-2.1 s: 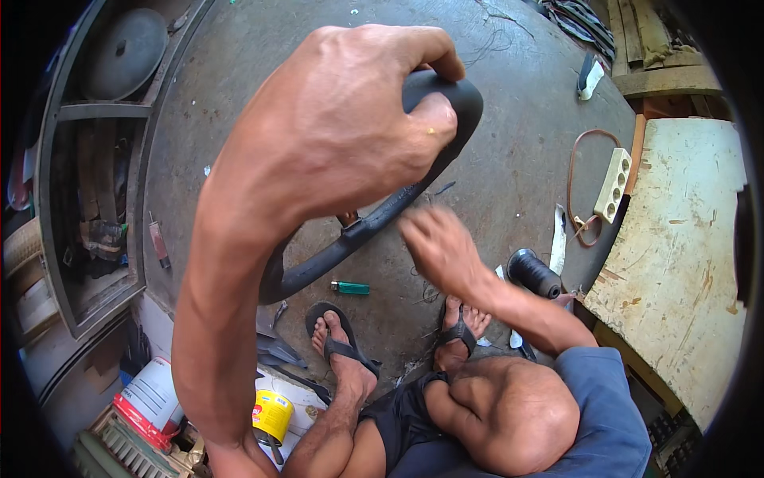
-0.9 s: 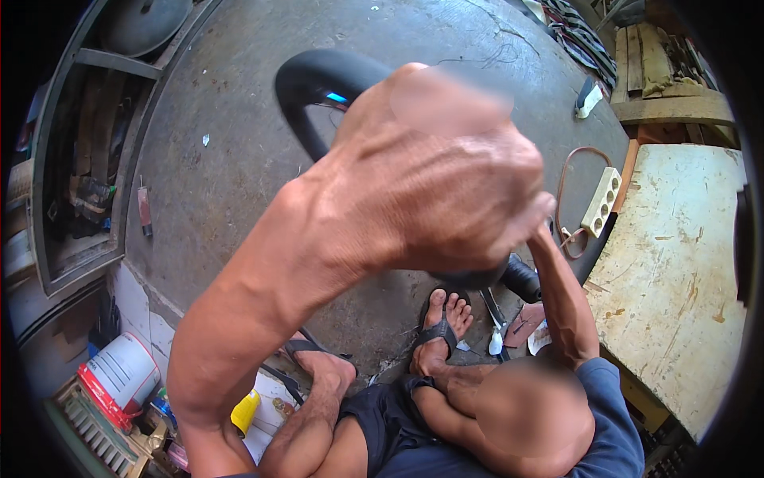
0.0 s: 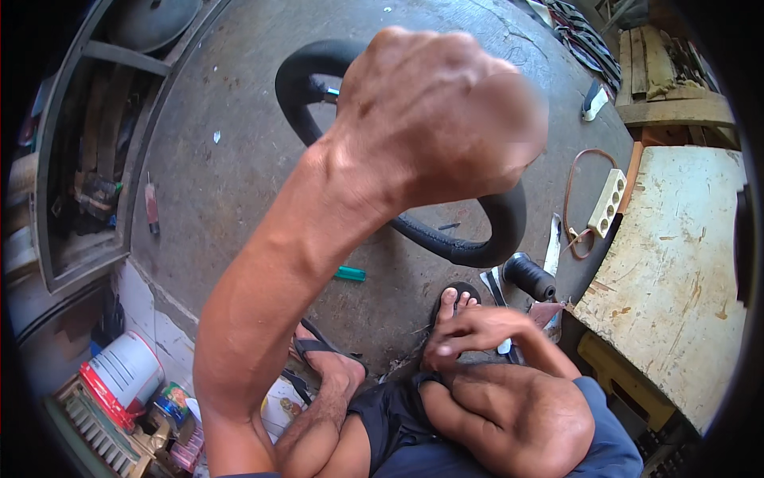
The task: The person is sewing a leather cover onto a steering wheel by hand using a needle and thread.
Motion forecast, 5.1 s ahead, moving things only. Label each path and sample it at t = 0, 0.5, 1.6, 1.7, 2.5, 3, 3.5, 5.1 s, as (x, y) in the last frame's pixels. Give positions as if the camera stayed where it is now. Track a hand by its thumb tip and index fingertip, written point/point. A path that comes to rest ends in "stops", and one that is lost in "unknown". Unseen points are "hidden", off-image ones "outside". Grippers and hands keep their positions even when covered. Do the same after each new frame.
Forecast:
black leather steering wheel with iridescent hub: (400, 149) (426, 186) (372, 201) (373, 197) (341, 197) (339, 193) (334, 193) (306, 196)
left hand: (521, 105)/(475, 119) (410, 173)/(364, 191) (313, 238)/(309, 218) (310, 238)/(307, 217) (315, 280)/(312, 237) (319, 287)/(315, 241) (339, 305)/(324, 264) (301, 326)/(297, 301)
right hand: (444, 348)/(436, 341) (396, 151)/(389, 144) (423, 153)/(414, 147) (395, 153)/(393, 151) (552, 132)/(546, 118) (467, 207)/(448, 196) (419, 242)/(410, 237) (413, 239)/(414, 237)

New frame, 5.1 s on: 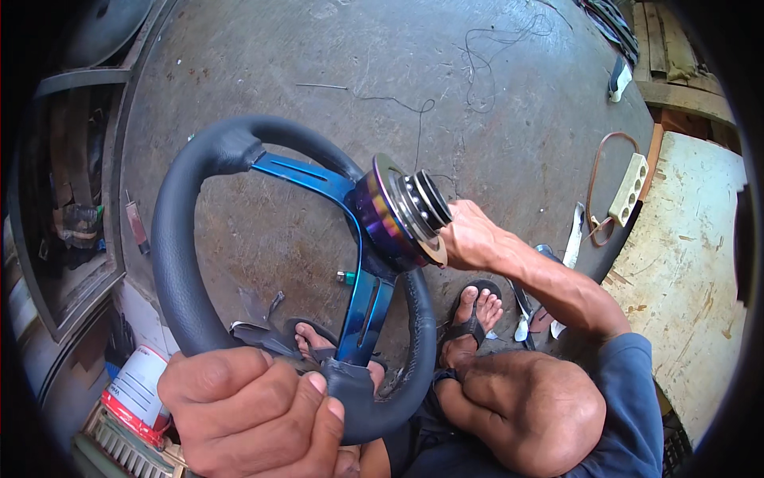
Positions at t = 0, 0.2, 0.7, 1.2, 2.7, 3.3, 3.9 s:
black leather steering wheel with iridescent hub: (313, 257) (308, 256) (318, 256) (316, 265) (436, 186) (410, 176) (365, 182)
left hand: (342, 438)/(329, 407) (332, 442)/(321, 406) (345, 435)/(344, 413) (328, 427)/(326, 404) (488, 40)/(345, 122) (411, 16)/(323, 94) (369, 7)/(294, 89)
right hand: (434, 237)/(435, 234) (437, 239)/(438, 235) (425, 242)/(422, 235) (436, 231)/(430, 226) (423, 170)/(440, 182) (420, 159)/(434, 163) (485, 265)/(492, 256)

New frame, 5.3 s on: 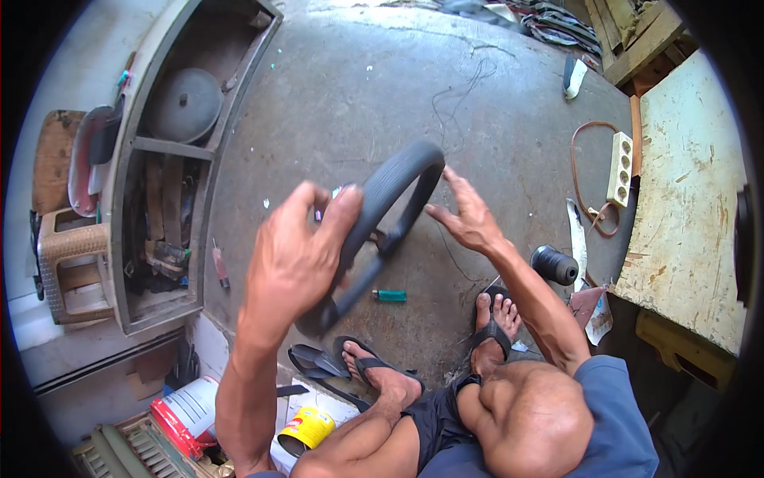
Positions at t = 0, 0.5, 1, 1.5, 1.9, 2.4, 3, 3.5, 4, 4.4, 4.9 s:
black leather steering wheel with iridescent hub: (370, 239) (391, 292) (395, 294) (387, 299) (387, 299) (387, 299) (387, 299) (387, 299) (387, 299) (392, 284) (409, 249)
long steel needle with black thread: (346, 161) (346, 161) (346, 161) (366, 193) hidden hidden hidden hidden hidden hidden hidden
left hand: (357, 192)/(334, 220) (332, 279)/(337, 281) (410, 264)/(404, 242) (394, 325)/(395, 324) (390, 338)/(389, 337) (384, 344)/(384, 345) (368, 353)/(368, 352) (281, 328)/(280, 329) (283, 319)/(268, 301) (376, 258)/(350, 203) (451, 175)/(445, 152)
right hand: (431, 207)/(441, 173) (423, 260)/(421, 233) (438, 259)/(438, 260) (441, 255)/(439, 254) (444, 263)/(436, 255) (446, 276)/(433, 266) (501, 306)/(498, 298) (582, 338)/(581, 333) (578, 336)/(578, 331) (498, 295)/(495, 281) (492, 288)/(490, 277)

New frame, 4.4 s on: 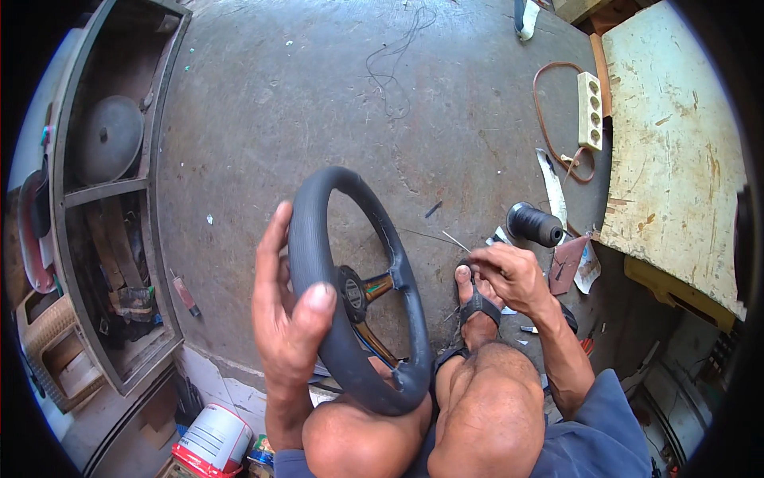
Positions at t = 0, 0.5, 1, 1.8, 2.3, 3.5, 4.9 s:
black leather steering wheel with iridescent hub: (358, 290) (369, 242) (376, 255) (354, 253) (374, 289) (331, 314) (340, 328)
long steel needle with black thread: (456, 243) (447, 247) (442, 235) (434, 217) hidden (457, 198) (457, 198)
left hand: (327, 292)/(285, 212) (403, 159)/(391, 122) (449, 164)/(415, 123) (397, 174)/(389, 136) (368, 322)/(300, 256) (302, 332)/(300, 293) (319, 319)/(308, 311)
right hand: (480, 269)/(474, 254) (470, 260)/(467, 248) (591, 228)/(587, 204) (455, 238)/(446, 221) (304, 290)/(292, 293) (387, 242)/(379, 242) (411, 220)/(403, 216)

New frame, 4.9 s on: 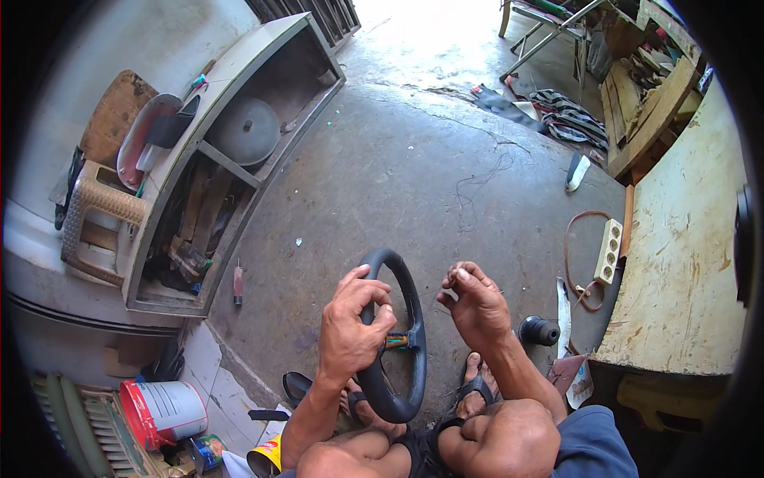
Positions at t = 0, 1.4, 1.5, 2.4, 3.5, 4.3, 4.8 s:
black leather steering wheel with iridescent hub: (388, 335) (397, 328) (397, 328) (383, 319) stops
long steel needle with black thread: hidden (440, 273) (432, 284) (426, 241) (414, 250) (449, 238) (424, 250)
left hand: (387, 310)/(383, 302) (404, 290)/(405, 285) (401, 290)/(402, 286) (375, 273)/(379, 267) (359, 257)/(359, 256) (390, 294)/(385, 290) (384, 289)/(369, 280)
right hand: (463, 274)/(459, 271) (426, 299)/(419, 296) (426, 296)/(419, 295) (409, 262)/(403, 263) (398, 273)/(393, 271) (437, 258)/(432, 258) (421, 267)/(417, 267)

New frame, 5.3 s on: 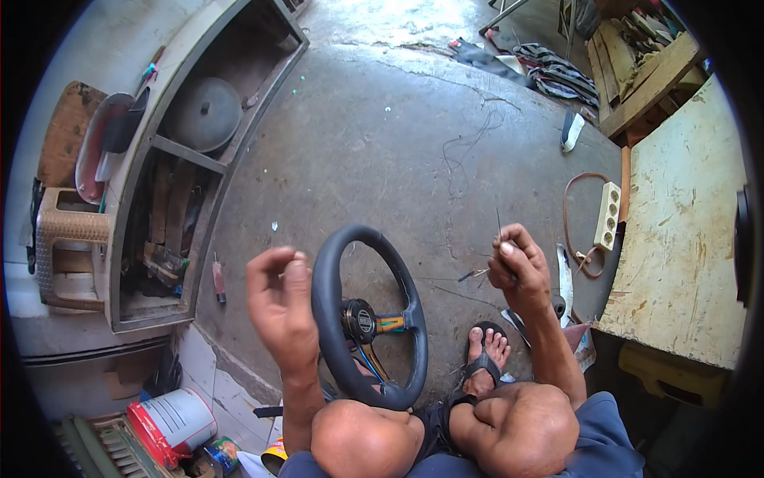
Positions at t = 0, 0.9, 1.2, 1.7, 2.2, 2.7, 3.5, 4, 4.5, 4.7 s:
black leather steering wheel with iridescent hub: (368, 319) (397, 266) (390, 263) (387, 261) (387, 261) (387, 260) (373, 248) (378, 251) (369, 252) (373, 256)
long steel needle with black thread: (499, 223) (423, 283) (416, 280) (414, 281) (415, 278) (414, 280) (413, 282) (413, 280) (405, 283) (420, 285)
left hand: (305, 270)/(290, 249) (388, 211)/(403, 194) (383, 215)/(399, 194) (382, 214)/(400, 194) (381, 217)/(400, 197) (381, 218)/(399, 197) (352, 213)/(377, 196) (365, 216)/(393, 203) (352, 218)/(379, 208) (360, 222)/(389, 212)
right hand: (502, 248)/(498, 245) (429, 289)/(428, 284) (423, 286)/(422, 281) (421, 288)/(420, 283) (423, 286)/(422, 281) (423, 287)/(421, 282) (421, 285)/(421, 284) (438, 288)/(428, 278) (431, 286)/(419, 280) (441, 289)/(427, 281)

